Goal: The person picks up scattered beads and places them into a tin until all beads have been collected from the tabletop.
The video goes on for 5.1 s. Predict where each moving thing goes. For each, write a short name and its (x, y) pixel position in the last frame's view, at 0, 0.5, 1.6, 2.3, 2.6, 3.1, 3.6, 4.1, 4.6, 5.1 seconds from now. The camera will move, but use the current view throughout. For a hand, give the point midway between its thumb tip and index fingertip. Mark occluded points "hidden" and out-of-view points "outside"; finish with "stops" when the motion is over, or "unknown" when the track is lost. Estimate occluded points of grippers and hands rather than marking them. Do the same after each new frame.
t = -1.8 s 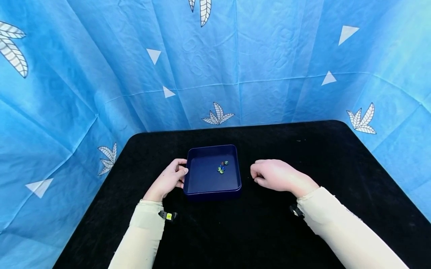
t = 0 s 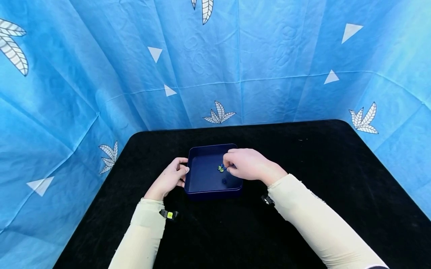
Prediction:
dark teal glass bead: hidden hidden hidden hidden hidden hidden hidden (278, 174) (266, 173) (259, 173)
right hand: (228, 168) (240, 167) (271, 171) (283, 180) (284, 182) (284, 181) (284, 179) (279, 174) (267, 172) (259, 172)

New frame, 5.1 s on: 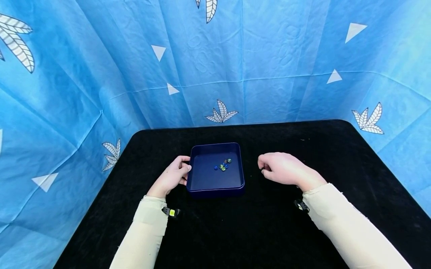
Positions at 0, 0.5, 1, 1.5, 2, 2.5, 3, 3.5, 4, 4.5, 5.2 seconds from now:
dark teal glass bead: (262, 172) (252, 172) (244, 172) (229, 170) (214, 170) stops
right hand: (262, 171) (251, 172) (242, 172) (227, 169) (232, 167) (247, 166) (268, 168) (282, 170) (291, 177) (293, 187) (296, 188)

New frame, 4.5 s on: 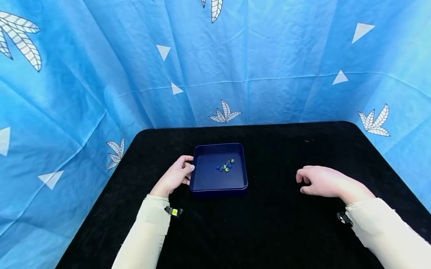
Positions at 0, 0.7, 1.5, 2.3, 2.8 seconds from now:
dark olive glass bead: (303, 187) (302, 188) (294, 177) (282, 166) (263, 166)
right hand: (298, 188) (301, 189) (295, 180) (282, 166) (262, 167)

